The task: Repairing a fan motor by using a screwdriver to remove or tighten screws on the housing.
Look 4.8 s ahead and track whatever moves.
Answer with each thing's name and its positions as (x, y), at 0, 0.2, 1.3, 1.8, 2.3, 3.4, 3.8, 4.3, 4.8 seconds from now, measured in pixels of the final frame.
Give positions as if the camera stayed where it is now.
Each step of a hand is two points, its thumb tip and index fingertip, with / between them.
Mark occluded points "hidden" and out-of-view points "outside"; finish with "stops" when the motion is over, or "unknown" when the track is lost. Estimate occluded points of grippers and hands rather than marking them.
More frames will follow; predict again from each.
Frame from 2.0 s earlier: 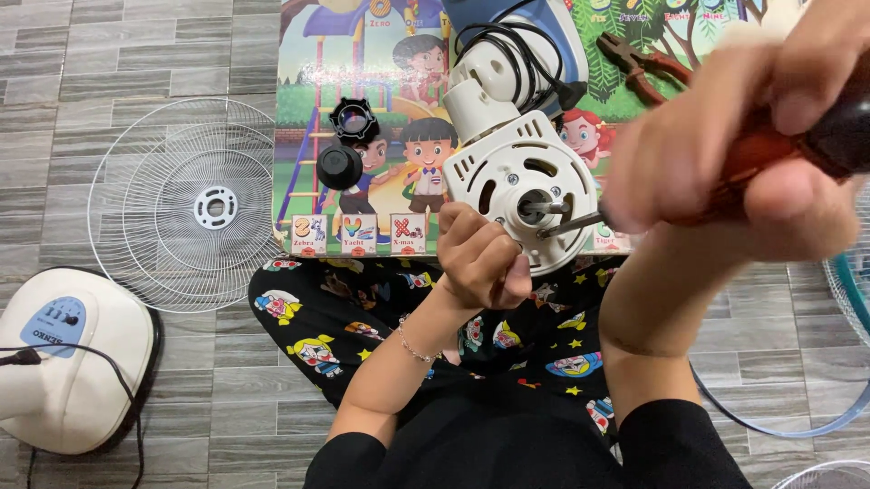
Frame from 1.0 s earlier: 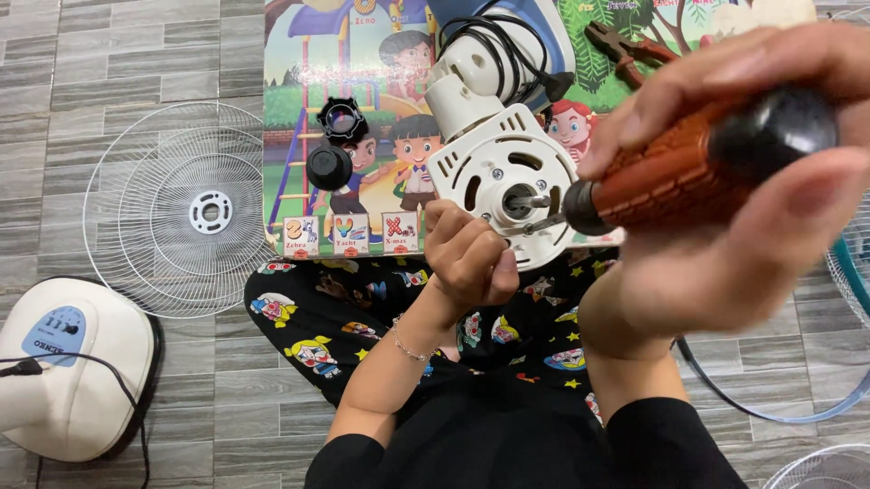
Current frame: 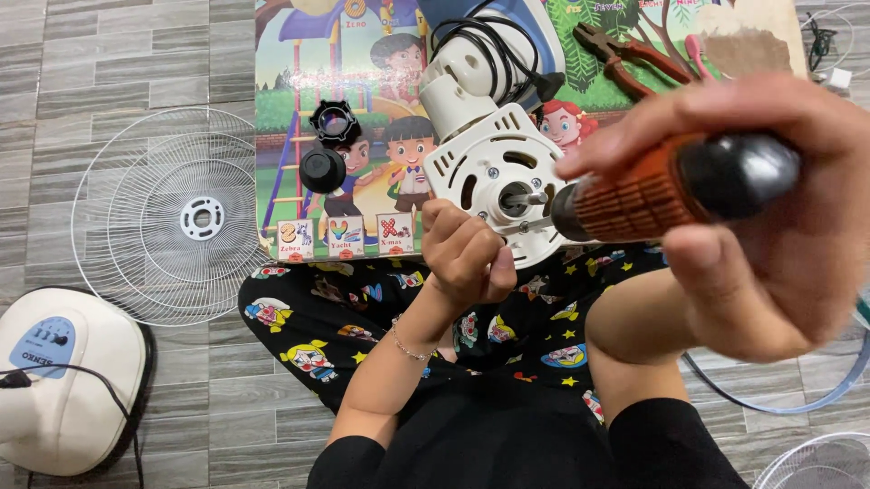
orange and black screwdriver: (646, 193) (649, 228) (628, 229) (734, 312) (688, 258) (739, 258) (676, 285) (770, 306) (676, 239)
right hand: (679, 233)/(713, 92) (628, 291)/(754, 153) (560, 270)/(733, 154) (632, 401)/(682, 351) (719, 324)/(715, 305) (749, 377)/(793, 315) (746, 253)/(839, 233) (695, 404)/(727, 362) (712, 234)/(772, 207)

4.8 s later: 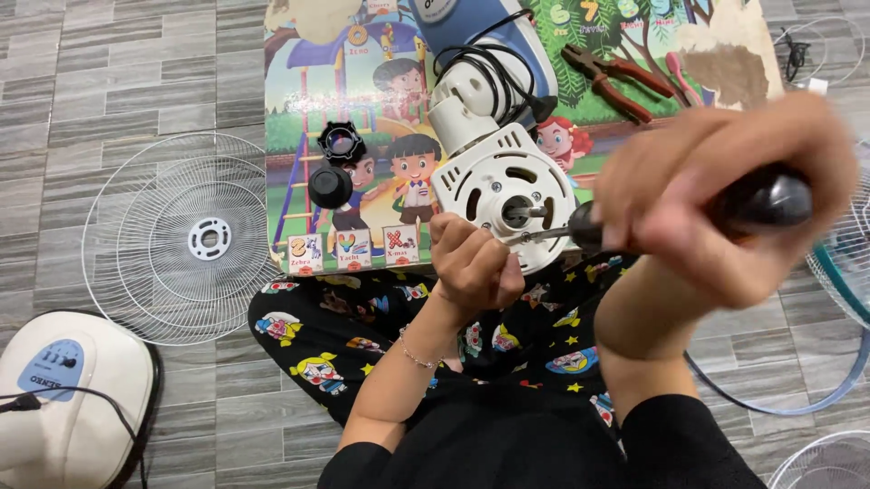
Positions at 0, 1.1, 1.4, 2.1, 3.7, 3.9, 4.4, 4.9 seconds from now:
orange and black screwdriver: (652, 220) (757, 301) (700, 238) (677, 246) (755, 294) (707, 205) (555, 229) (545, 198)
white fan motor on blue base: (502, 179) (504, 186) (503, 185) (491, 187) (478, 194) (480, 198) (479, 198) (470, 198)
left hand: (515, 254)/(502, 259) (516, 254)/(502, 261) (510, 252)/(501, 262) (510, 257)/(499, 264) (497, 264)/(478, 276) (496, 265)/(478, 278) (508, 248)/(413, 206) (499, 259)/(406, 189)
right hand: (679, 213)/(723, 189) (661, 355)/(703, 346) (633, 198)/(673, 187) (603, 285)/(630, 271) (829, 228)/(803, 227) (795, 215)/(777, 199) (540, 248)/(549, 242) (537, 229)/(538, 212)

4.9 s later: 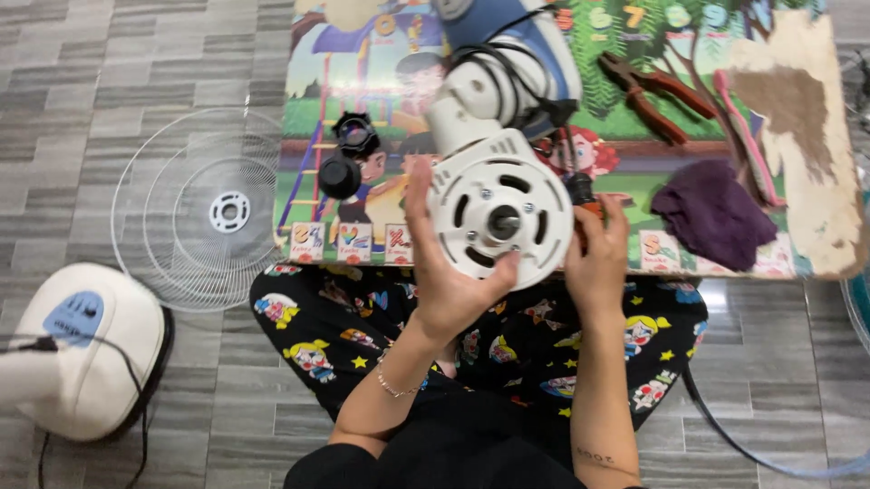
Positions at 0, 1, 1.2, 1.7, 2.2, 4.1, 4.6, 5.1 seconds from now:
orange and black screwdriver: (582, 197) (595, 198) (593, 197) (596, 197) (603, 203) (635, 203) (635, 203) (619, 203)
white fan motor on blue base: (492, 187) (493, 194) (494, 193) (499, 193) (499, 189) hidden hidden (544, 199)
left hand: (517, 255)/(426, 172) (518, 252)/(456, 181) (519, 253)/(459, 184) (523, 255)/(473, 189) (510, 269)/(484, 220) unknown
right hand: (568, 229)/(572, 211) (562, 223)/(580, 216) (560, 223)/(580, 216) (561, 224)/(581, 216) (582, 231)/(587, 212) (617, 234)/(618, 214) (611, 234)/(618, 214) (603, 236)/(602, 216)

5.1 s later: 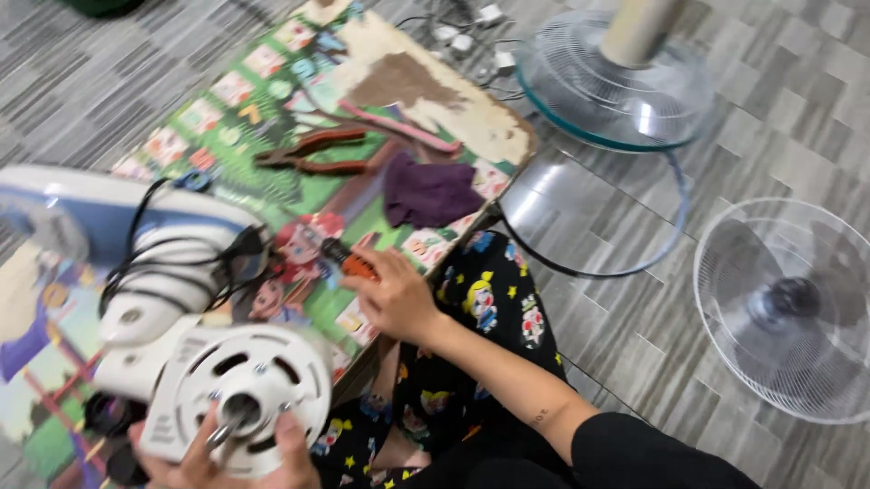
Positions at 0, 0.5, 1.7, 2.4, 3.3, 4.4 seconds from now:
white fan motor on blue base: (217, 374) (239, 372) (294, 334) (300, 329) (306, 324) (207, 355)
white wire fan guard with translucent blade: (791, 307) hidden hidden hidden hidden (812, 282)
left hand: (283, 418)/(214, 411) (311, 392)/(246, 393) (296, 413)/(239, 407) (310, 409)/(256, 402) (312, 414)/(261, 404) (393, 301)/(391, 290)
right hand: (364, 288)/(347, 279) (365, 295)/(352, 286) (356, 286)/(357, 256) (359, 284)/(356, 261) (373, 271)/(365, 261) (698, 309)/(700, 304)

